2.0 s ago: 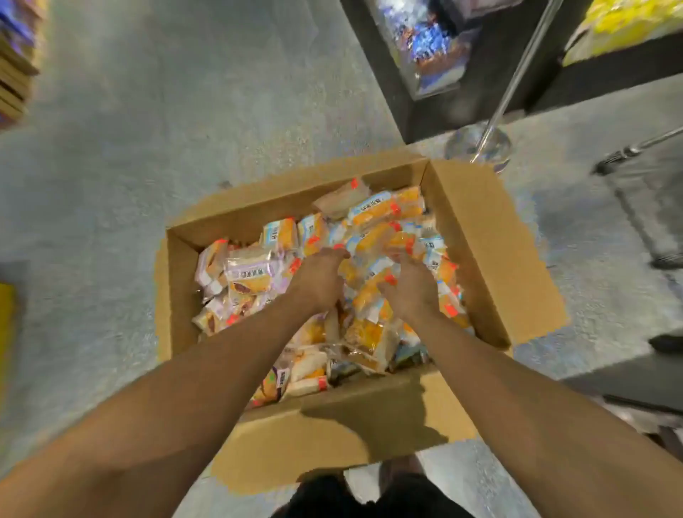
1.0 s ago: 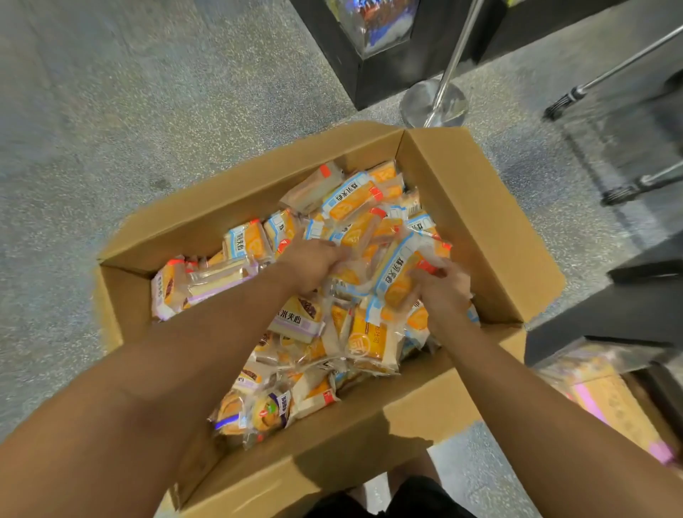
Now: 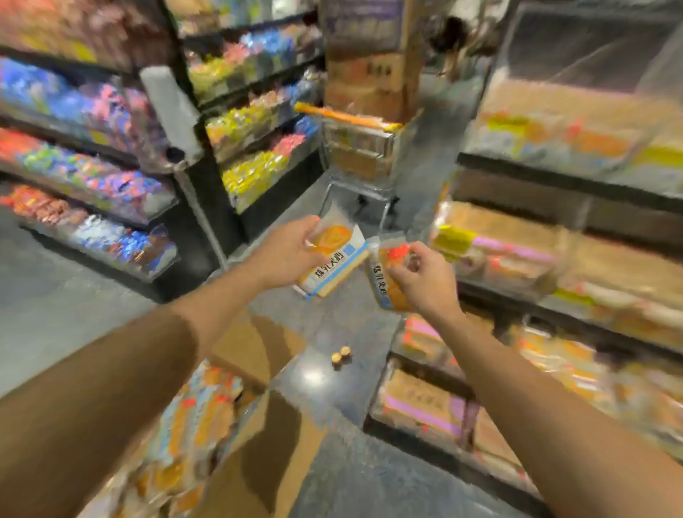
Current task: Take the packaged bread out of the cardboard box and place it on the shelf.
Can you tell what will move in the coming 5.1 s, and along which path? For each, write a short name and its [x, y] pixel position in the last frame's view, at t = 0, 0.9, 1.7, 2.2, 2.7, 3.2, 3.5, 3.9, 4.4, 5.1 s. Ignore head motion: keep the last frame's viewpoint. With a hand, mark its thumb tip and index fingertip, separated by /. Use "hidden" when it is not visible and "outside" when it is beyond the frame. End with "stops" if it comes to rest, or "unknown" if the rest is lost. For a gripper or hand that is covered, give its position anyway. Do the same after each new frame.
blue-label bread packet: [332, 256] [568, 26] [545, 62] [548, 60] [543, 51] [538, 53] stops
blue-label bread packet: [392, 276] [609, 47] [586, 73] [588, 69] [588, 65] [603, 64] stops
left hand: [328, 261]/[320, 245] [548, 36]/[564, 14] [524, 72]/[542, 47] [523, 69]/[538, 26] [532, 87]/[540, 79] [550, 84]/[548, 65] [550, 75]/[550, 67] [497, 114]/[495, 113] [252, 361]/[247, 360] [143, 445]/[136, 443]
right hand: [388, 263]/[396, 264] [637, 47]/[626, 31] [592, 68]/[586, 59] [595, 63]/[585, 51] [605, 70]/[602, 50] [580, 92]/[575, 65] [586, 86]/[590, 64] [512, 139]/[514, 127] [273, 350]/[270, 331] [189, 415]/[206, 381]

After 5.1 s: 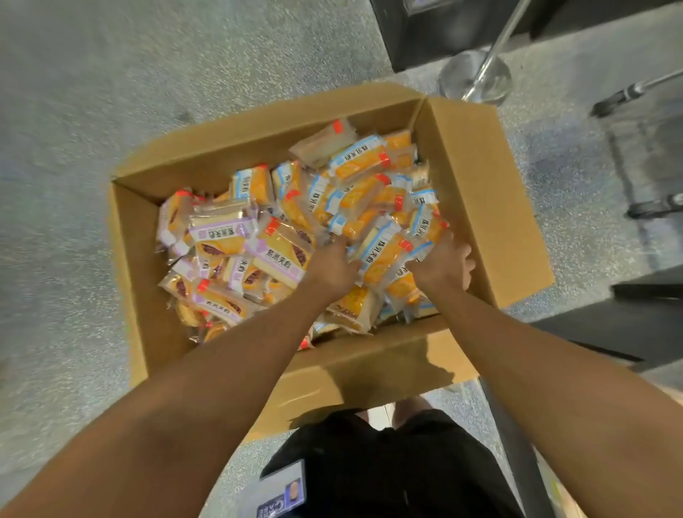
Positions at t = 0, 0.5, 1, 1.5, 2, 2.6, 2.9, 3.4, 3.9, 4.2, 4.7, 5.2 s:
blue-label bread packet: [382, 252] [392, 270] [382, 273] [667, 299] hidden hidden hidden hidden hidden hidden hidden hidden
blue-label bread packet: [409, 278] [427, 268] [431, 280] outside hidden hidden hidden hidden hidden hidden hidden hidden
left hand: [359, 259]/[350, 244] [368, 258]/[412, 233] [369, 273]/[402, 251] [645, 284]/[667, 279] unknown
right hand: [408, 263]/[444, 241] [409, 280]/[436, 268] [427, 283]/[447, 272] outside unknown

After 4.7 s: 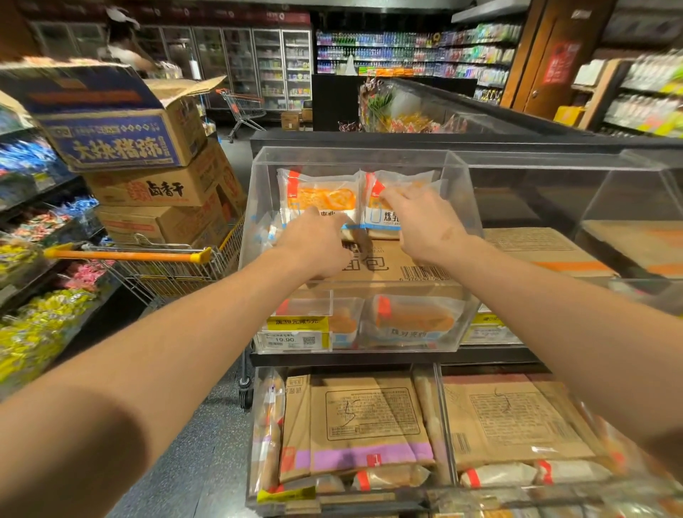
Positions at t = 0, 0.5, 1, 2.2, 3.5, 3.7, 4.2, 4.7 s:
blue-label bread packet: hidden hidden hidden outside outside outside outside [325, 232]
blue-label bread packet: hidden hidden hidden outside outside outside outside [417, 216]
left hand: [347, 246]/[348, 210] [345, 242]/[337, 219] outside outside outside outside outside [331, 216]/[312, 198]
right hand: [402, 233]/[381, 194] [381, 255]/[384, 215] outside outside outside outside outside [459, 242]/[446, 202]

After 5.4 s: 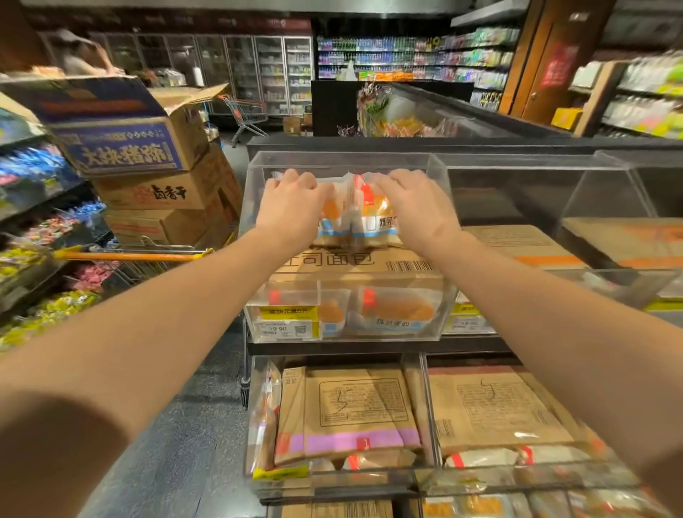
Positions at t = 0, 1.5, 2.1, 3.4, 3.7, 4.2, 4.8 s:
blue-label bread packet: [326, 208] [264, 318] stops
blue-label bread packet: [379, 208] [367, 283] stops
left hand: [318, 212]/[327, 190] outside unknown
right hand: [408, 215]/[376, 173] outside/[210, 505] outside outside outside outside outside

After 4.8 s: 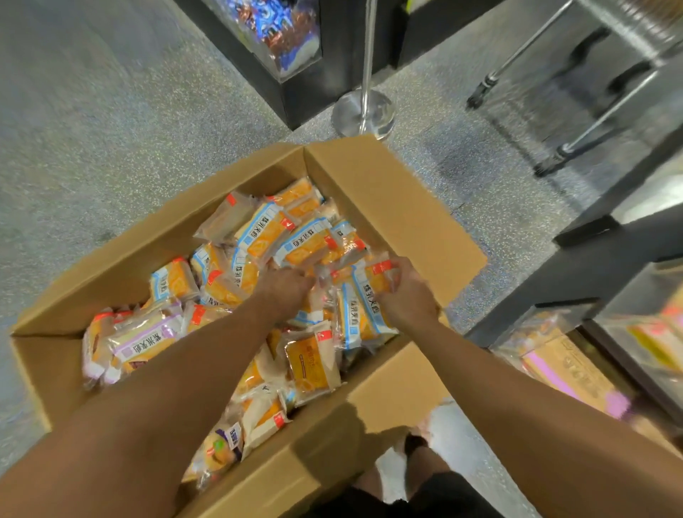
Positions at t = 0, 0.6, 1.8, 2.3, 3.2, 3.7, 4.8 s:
blue-label bread packet: [309, 299] [552, 245] outside outside outside stops
blue-label bread packet: [374, 294] outside hidden hidden hidden hidden hidden
left hand: [291, 294]/[304, 282] outside unknown
right hand: [378, 292]/[382, 265] outside unknown

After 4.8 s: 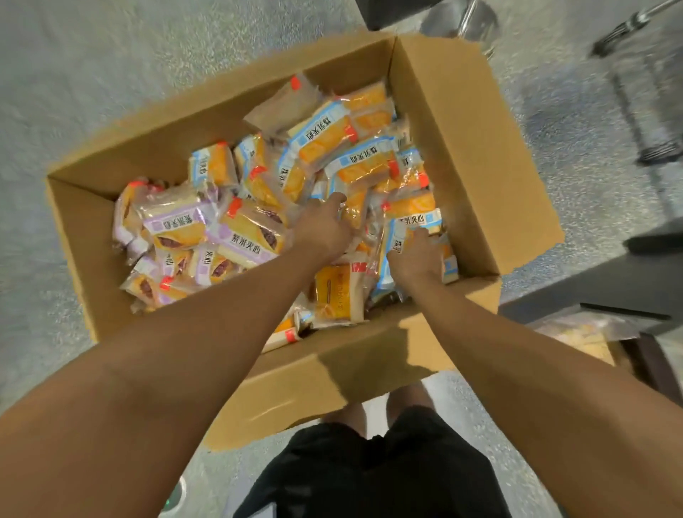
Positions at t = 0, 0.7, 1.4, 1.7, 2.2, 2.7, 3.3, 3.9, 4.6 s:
blue-label bread packet: [354, 214] [382, 221] [397, 222] [624, 270] hidden hidden hidden hidden hidden
blue-label bread packet: [395, 254] [406, 254] [444, 230] outside hidden hidden hidden hidden hidden
left hand: [347, 217]/[342, 197] [361, 217]/[393, 192] [384, 228]/[386, 205] [600, 258]/[621, 221] unknown
right hand: [394, 250]/[417, 235] [412, 244]/[426, 239] [457, 235]/[459, 220] outside unknown

